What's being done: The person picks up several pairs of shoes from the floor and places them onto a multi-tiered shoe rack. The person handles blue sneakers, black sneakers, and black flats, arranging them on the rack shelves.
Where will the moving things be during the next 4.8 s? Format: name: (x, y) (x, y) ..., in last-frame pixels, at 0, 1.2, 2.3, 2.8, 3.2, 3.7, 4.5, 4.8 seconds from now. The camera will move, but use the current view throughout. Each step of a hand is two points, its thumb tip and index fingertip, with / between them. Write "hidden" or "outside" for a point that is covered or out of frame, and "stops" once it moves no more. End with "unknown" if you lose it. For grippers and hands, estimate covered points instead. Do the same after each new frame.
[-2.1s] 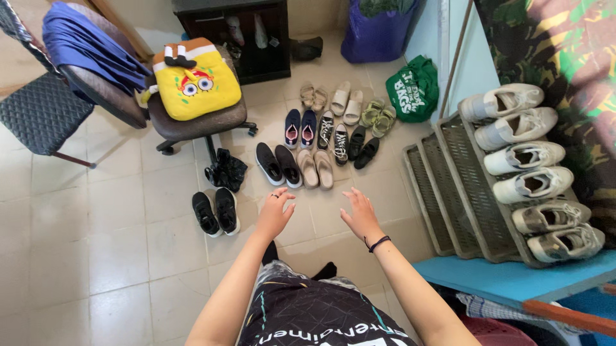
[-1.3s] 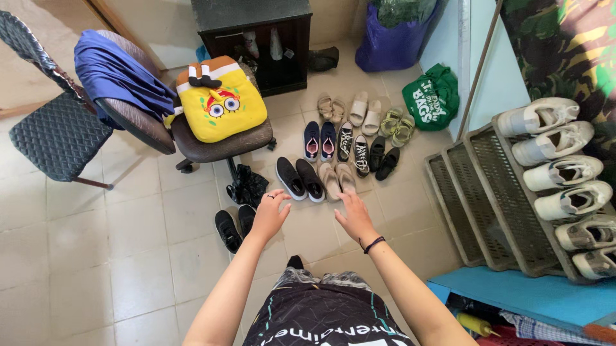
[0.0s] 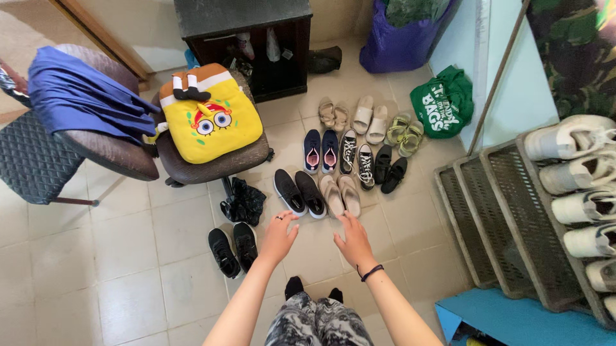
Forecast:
navy sneaker with pink lining: (312, 151) (312, 151) (310, 160) (310, 160) (312, 159) (319, 152) (326, 150) (326, 154)
navy sneaker with pink lining: (330, 151) (330, 151) (330, 159) (331, 159) (332, 154) (349, 154) (359, 159) (360, 157)
left hand: (297, 228)/(296, 219) (308, 209)/(306, 201) (307, 183)/(307, 173) (307, 183)/(306, 177) (305, 185)/(306, 181) (313, 179)/(314, 176) (320, 179)/(321, 176) (319, 187)/(321, 182)
right hand: (335, 235)/(339, 215) (326, 210)/(329, 198) (328, 184)/(331, 177) (330, 185)/(332, 182) (332, 184)/(334, 181) (345, 183)/(349, 180) (351, 192)/(356, 190) (351, 194)/(358, 191)

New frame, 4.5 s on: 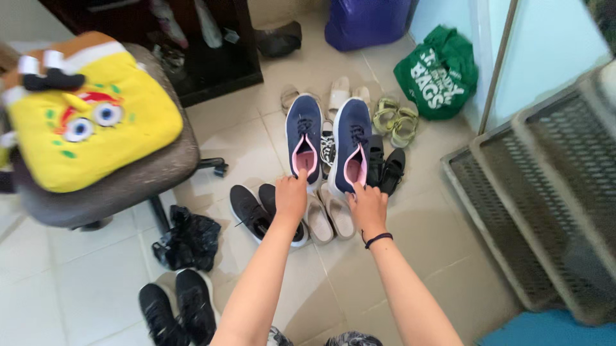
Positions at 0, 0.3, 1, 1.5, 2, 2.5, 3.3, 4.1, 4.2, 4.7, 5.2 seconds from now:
navy sneaker with pink lining: (304, 140) (303, 137) (281, 173) (315, 196) (352, 200) (404, 172) (594, 176) outside outside outside outside
navy sneaker with pink lining: (352, 146) (360, 130) (397, 167) (426, 195) (473, 209) (530, 210) outside outside outside outside outside
left hand: (301, 183)/(302, 178) (299, 195)/(301, 187) (295, 254)/(288, 242) (314, 273)/(306, 260) (328, 271)/(324, 257) (361, 247)/(356, 234) (478, 240)/(478, 224) (527, 231)/(532, 218) (524, 223)/(539, 206) (527, 175)/(541, 161) (526, 170)/(545, 157)
right hand: (348, 195)/(354, 191) (350, 198)/(360, 192) (369, 257)/(382, 245) (397, 284)/(413, 263) (416, 293)/(432, 271) (451, 287)/(463, 264) (563, 291)/(575, 265) (606, 296)/(615, 285) (601, 286)/(614, 273) (602, 236)/(614, 225) (584, 226)/(600, 219)

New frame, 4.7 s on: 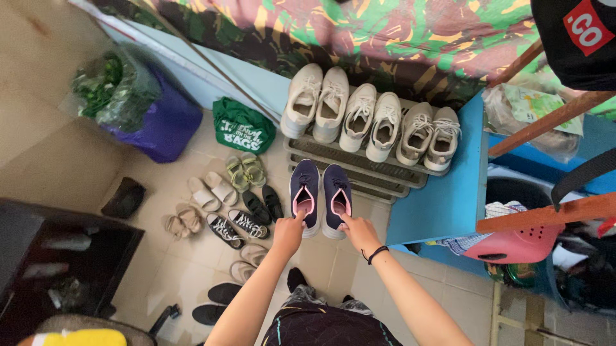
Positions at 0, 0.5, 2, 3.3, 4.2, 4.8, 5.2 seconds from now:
navy sneaker with pink lining: (304, 194) (310, 184) (346, 185) (358, 184) (362, 185) (363, 183) (374, 188)
navy sneaker with pink lining: (337, 198) (340, 190) (374, 192) (395, 189) hidden hidden hidden
left hand: (303, 225)/(302, 216) (305, 215)/(305, 204) (336, 210)/(337, 203) (352, 198)/(352, 192) (359, 197)/(359, 192) (360, 196)/(358, 190) (363, 189)/(367, 185)
right hand: (341, 227)/(341, 219) (339, 221)/(341, 212) (370, 220)/(372, 212) (399, 194)/(401, 191) (413, 190)/(413, 189) (407, 193)/(408, 197) (397, 194)/(413, 185)

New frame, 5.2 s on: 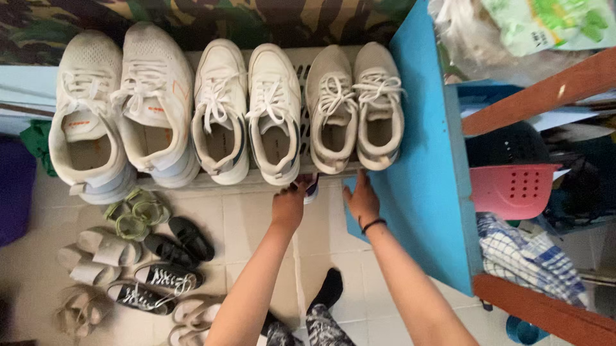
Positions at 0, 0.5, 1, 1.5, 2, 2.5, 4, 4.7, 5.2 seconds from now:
navy sneaker with pink lining: (311, 187) (316, 178) hidden hidden hidden hidden (293, 173) stops
left hand: (297, 195)/(301, 187) (310, 179)/(310, 176) (304, 173)/(306, 172) (315, 178)/(315, 177) (314, 193)/(312, 173) (294, 230)/(290, 218) (151, 319)/(137, 304) outside outside
right hand: (344, 185)/(361, 165) (346, 206)/(357, 185) (345, 207)/(356, 185) (347, 207)/(357, 184) (338, 210)/(349, 187) (329, 233)/(333, 212) (221, 301)/(218, 275) (166, 326)/(146, 301) outside/(113, 333)

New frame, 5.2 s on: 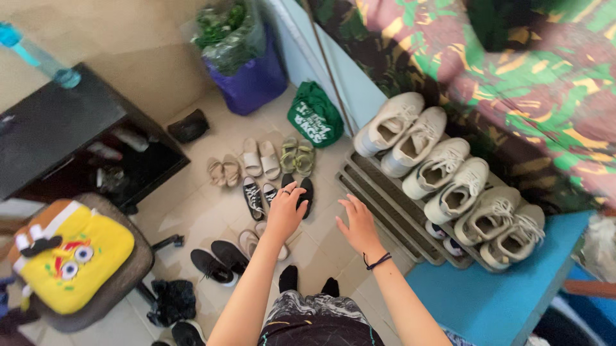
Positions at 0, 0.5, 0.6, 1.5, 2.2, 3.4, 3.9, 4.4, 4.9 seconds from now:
left hand: (306, 202)/(303, 190) (276, 219)/(270, 209) (271, 224)/(264, 214) (247, 261)/(236, 252) (211, 302)/(202, 292) (166, 344)/(157, 335) (180, 338)/(172, 330) (213, 335)/(205, 328) outside/(232, 340)
right hand: (337, 219)/(342, 201) (319, 221)/(319, 201) (317, 222)/(315, 203) (316, 237)/(310, 220) (300, 265)/(293, 247) (249, 309)/(240, 292) (255, 299)/(246, 284) (272, 300)/(261, 289) (287, 309)/(276, 298)

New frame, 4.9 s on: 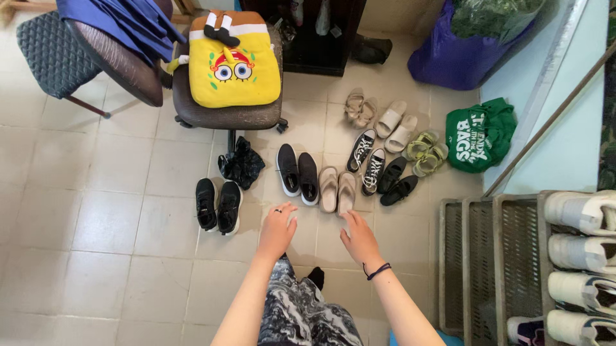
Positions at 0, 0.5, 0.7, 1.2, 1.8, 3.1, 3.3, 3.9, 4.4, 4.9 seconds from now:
black sneaker with white sole: (288, 169) (288, 169) (288, 169) (288, 169) (288, 169) (281, 176) (277, 183) (274, 189) (271, 184) (262, 196)
black sneaker with white sole: (308, 178) (308, 178) (308, 178) (308, 178) (308, 178) (298, 181) (295, 186) (297, 188) (303, 190) (303, 205)
left hand: (295, 220)/(295, 208) (289, 221)/(289, 211) (289, 219)/(290, 210) (286, 211)/(286, 204) (291, 214)/(291, 203) (290, 210)/(287, 206) (288, 209)/(285, 208) (279, 220)/(281, 218) stops
right hand: (342, 232)/(342, 215) (328, 233)/(329, 220) (324, 233)/(326, 220) (313, 230)/(315, 218) (305, 227)/(306, 215) (304, 216)/(303, 213) (300, 214)/(300, 214) (302, 221)/(303, 220) (311, 230)/(308, 219) (311, 234)/(319, 214)

